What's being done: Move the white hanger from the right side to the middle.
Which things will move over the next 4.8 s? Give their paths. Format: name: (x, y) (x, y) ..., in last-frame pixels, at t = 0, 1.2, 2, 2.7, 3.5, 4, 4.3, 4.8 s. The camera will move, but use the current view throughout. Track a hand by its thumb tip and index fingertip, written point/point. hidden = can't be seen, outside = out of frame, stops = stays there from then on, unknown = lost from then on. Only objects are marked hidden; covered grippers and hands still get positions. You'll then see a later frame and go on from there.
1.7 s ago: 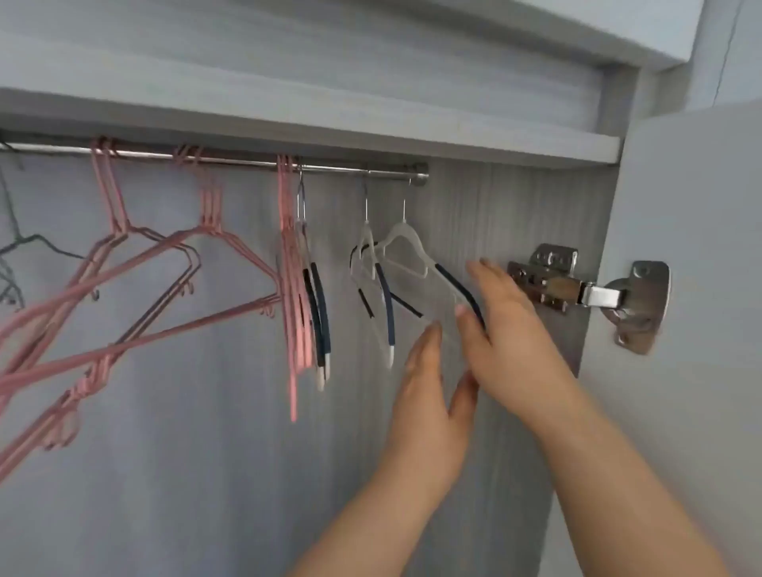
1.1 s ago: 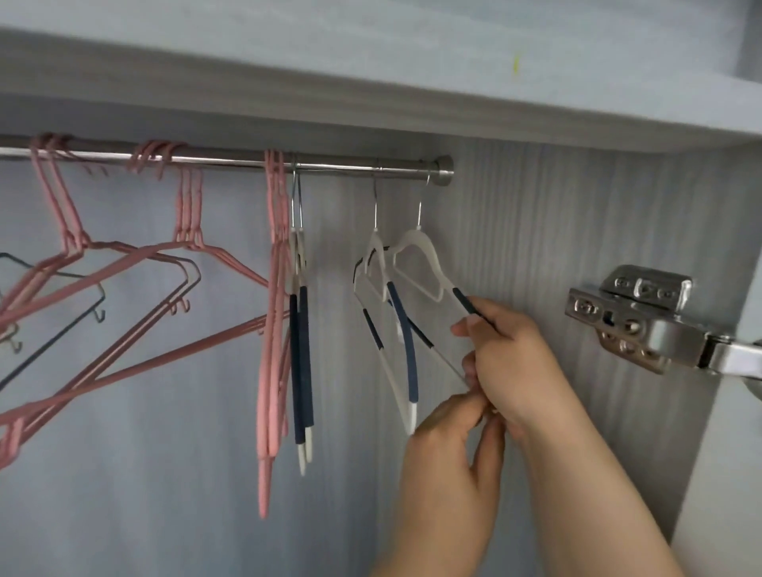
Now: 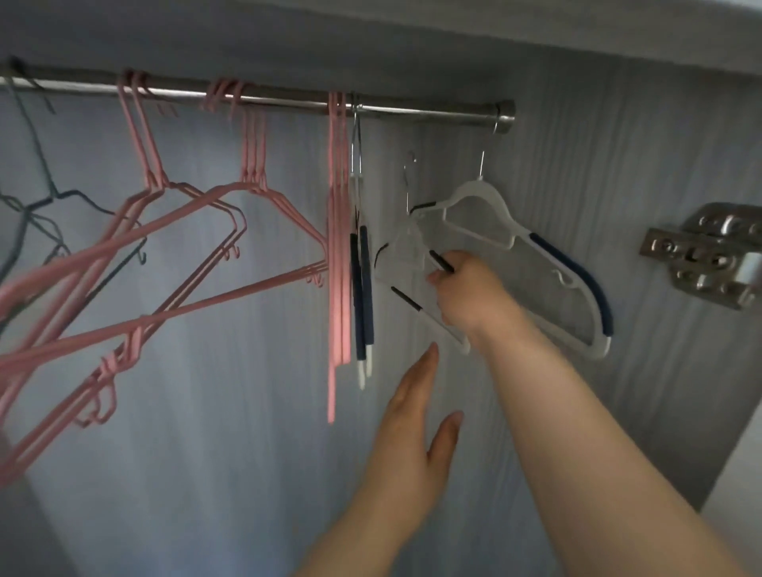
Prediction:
white hanger with navy grips: (417, 274) (328, 472) (445, 362) (442, 264) (491, 265) stops
white hanger with navy grips: (366, 280) (366, 280) (366, 280) (366, 280) (377, 279) (409, 255) (410, 421) (350, 502)
left hand: (465, 407)/(441, 344) (283, 512)/(273, 523) (499, 507)/(503, 463) (487, 403)/(462, 339) (445, 427)/(428, 376) (458, 458)/(432, 372) (404, 469)/(395, 417) (242, 484)/(225, 496)
right hand: (442, 272)/(430, 271) (346, 474)/(342, 468) (438, 359)/(438, 328) (463, 248)/(444, 230) (362, 235)/(344, 256) (410, 233)/(401, 242) (424, 385)/(404, 388) (430, 472)/(425, 484)

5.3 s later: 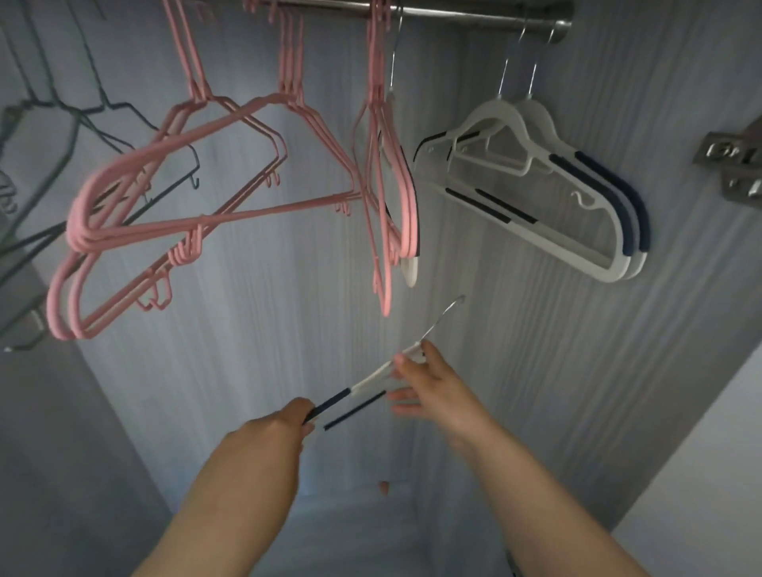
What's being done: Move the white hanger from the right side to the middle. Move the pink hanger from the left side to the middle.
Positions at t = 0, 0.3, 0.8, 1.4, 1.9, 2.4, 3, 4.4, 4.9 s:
white hanger with navy grips: (369, 387) (409, 362) (459, 311) (473, 161) (496, 170) stops
white hanger with navy grips: (401, 190) (401, 190) (401, 190) (401, 190) (401, 190) (426, 172) (441, 173) stops
thin pink hanger: (402, 184) (402, 184) (402, 184) (402, 184) (402, 184) (402, 184) (408, 163) (400, 225) (386, 402)
left hand: (290, 427)/(315, 413) (398, 417)/(414, 401) (491, 415)/(460, 340) (531, 289)/(521, 224) (487, 316)/(484, 288) (471, 316)/(421, 233) (462, 266)/(433, 214) (409, 368)/(375, 305) (317, 361)/(282, 313)
right hand: (391, 355)/(399, 346) (395, 338)/(407, 313) (442, 271)/(447, 230) (457, 131)/(447, 107) (431, 114)/(432, 122) (430, 159)/(403, 168) (426, 132)/(409, 168) (406, 225)/(396, 221) (458, 410)/(454, 414)

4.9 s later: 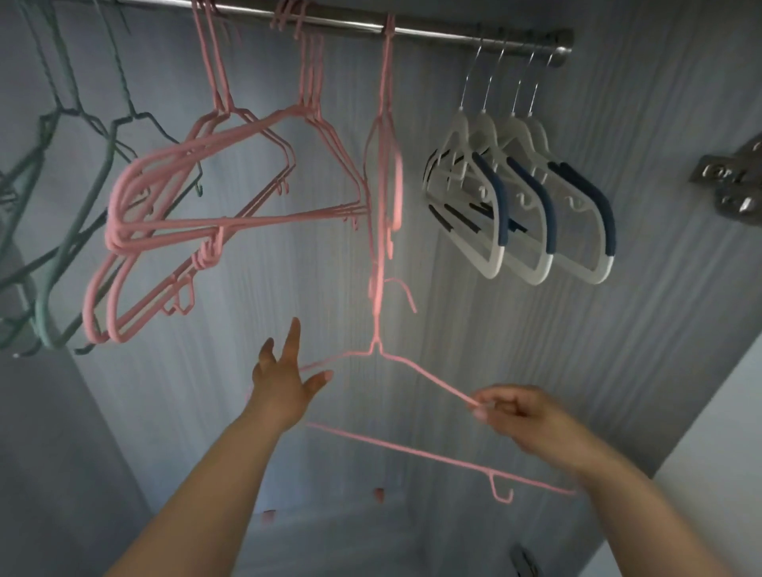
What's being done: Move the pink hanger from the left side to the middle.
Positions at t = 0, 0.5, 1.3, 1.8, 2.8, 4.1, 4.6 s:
thin pink hanger: (399, 404) (371, 434) (351, 368) (358, 365) (397, 193) (417, 233) (432, 200)
thin pink hanger: (393, 178) (393, 178) (393, 178) (321, 200) (284, 158) (284, 158) (326, 202)
thin pink hanger: (377, 220) (377, 220) (377, 220) (306, 223) (322, 220) stops
left hand: (328, 366)/(292, 319) (266, 458)/(269, 462) (291, 401)/(299, 413) (322, 392)/(323, 342) (392, 257)/(399, 226) (415, 323)/(411, 265) (395, 347)/(388, 315)
right hand: (470, 411)/(466, 415) (449, 405)/(450, 402) (533, 232)/(501, 220) (314, 163)/(318, 156) (383, 202)/(400, 179) (416, 196)/(410, 198) (316, 175)/(320, 165)

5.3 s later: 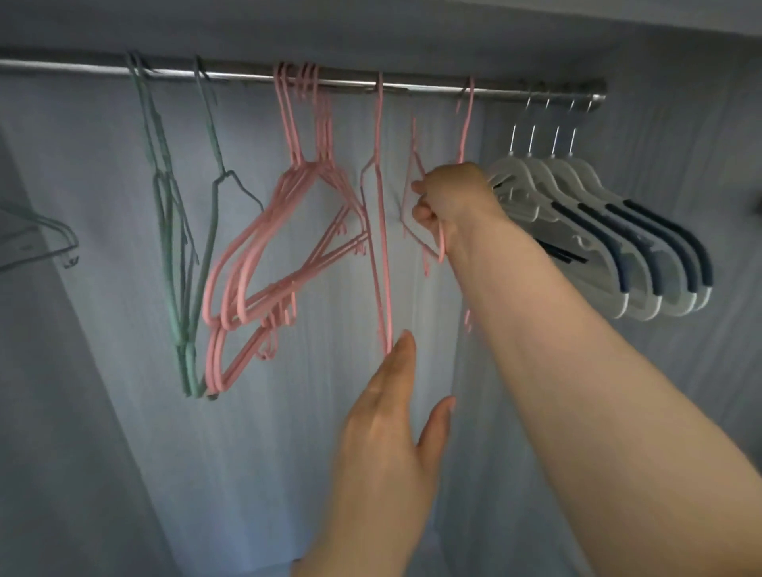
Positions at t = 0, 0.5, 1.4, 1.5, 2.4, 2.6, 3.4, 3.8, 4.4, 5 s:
thin pink hanger: (423, 214) (449, 396) (405, 470) (385, 459) (476, 280) (464, 231) stops
thin pink hanger: (379, 256) (379, 256) (379, 256) (379, 256) (379, 256) (379, 256) (422, 240) (451, 246) stops
thin pink hanger: hidden hidden hidden hidden hidden hidden hidden (318, 227) (298, 219) (352, 177)
bunch of pink hangers: (280, 262) (280, 262) (280, 262) (280, 262) (280, 262) (280, 262) (280, 262) (280, 262) (261, 228) (276, 121)
left hand: (462, 405)/(418, 324) (446, 450)/(408, 364) outside outside (565, 450)/(459, 363) (493, 378)/(511, 294) (436, 304)/(420, 249) (420, 306)/(370, 252) (193, 263)/(197, 233) (242, 121)/(240, 149)
right hand: (428, 192)/(427, 184) (492, 391)/(479, 393) (450, 404)/(449, 393) (426, 398)/(429, 380) (439, 212)/(422, 231) (456, 181)/(435, 193) (464, 204)/(455, 162) (436, 273)/(402, 228) (343, 211)/(360, 172) (362, 143)/(346, 159)

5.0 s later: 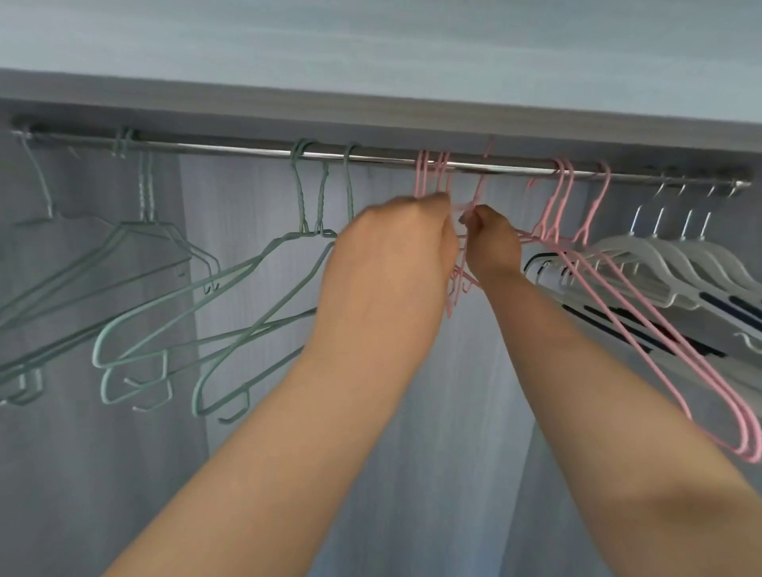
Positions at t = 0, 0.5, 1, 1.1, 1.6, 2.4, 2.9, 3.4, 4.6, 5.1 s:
thin pink hanger: (464, 244) (448, 332) (472, 504) (474, 509) (494, 545) (497, 395) (516, 318) (518, 337) (526, 345) (526, 345)
thin pink hanger: hidden hidden hidden hidden hidden hidden (438, 312) (438, 312) (360, 304) (460, 305)
bunch of pink hangers: (435, 208) (444, 226) (402, 327) (402, 327) (402, 327) (402, 327) (402, 327) (402, 327) (340, 307) (409, 366)
left hand: (428, 219)/(426, 242) (465, 228)/(454, 239) (304, 499)/(334, 482) (299, 508)/(292, 469) outside outside/(522, 535) (566, 473)/(555, 426) (552, 454)/(544, 416) (360, 380)/(368, 339) (484, 468)/(495, 414)
right hand: (479, 215)/(460, 226) (457, 306)/(444, 316) (492, 436)/(507, 451) (498, 446)/(510, 462) (502, 468)/(487, 455) (502, 419)/(471, 407) (529, 323)/(507, 291) (519, 327)/(520, 303) (363, 303)/(367, 320) (488, 331)/(459, 319)

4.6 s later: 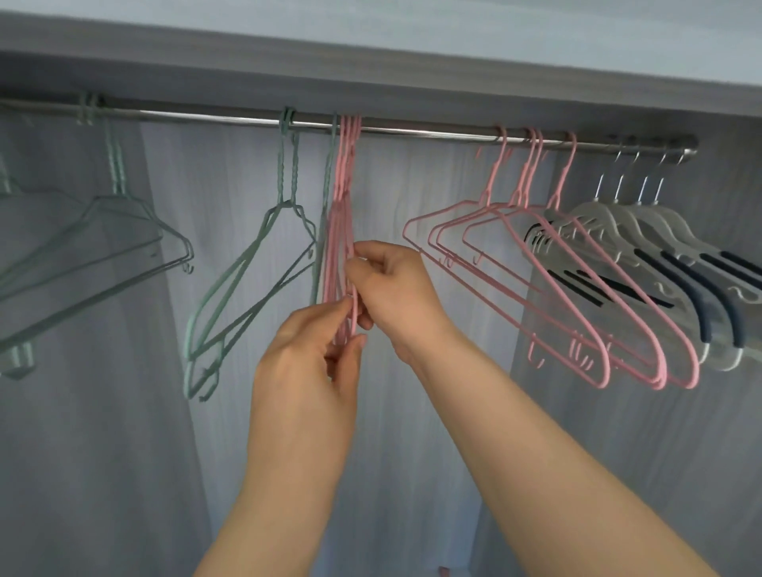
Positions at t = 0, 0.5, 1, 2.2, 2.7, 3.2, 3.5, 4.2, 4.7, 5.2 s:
thin pink hanger: (351, 268) (443, 267) (435, 278) (382, 492) (413, 491) (455, 460) (478, 512) (415, 296) (435, 309) (432, 293)
bunch of pink hangers: (336, 268) (408, 311) (408, 311) (408, 311) (408, 311) (408, 311) (363, 277) (331, 245) (337, 255) (314, 263)
left hand: (356, 337)/(363, 298) (475, 400)/(482, 355) (519, 506)/(520, 453) (247, 539)/(277, 538) outside/(431, 554) (502, 479)/(502, 420) (479, 280)/(479, 234) (333, 344)/(349, 288) (361, 301)/(356, 277) (303, 305)/(302, 262)
right hand: (352, 268)/(360, 282) (470, 290)/(443, 280) (448, 259)/(449, 263) (478, 464)/(482, 440) (395, 523)/(384, 497) (449, 474)/(425, 457) (480, 457)/(467, 410) (419, 255)/(415, 267) (436, 261)/(420, 227) (428, 250)/(458, 196)

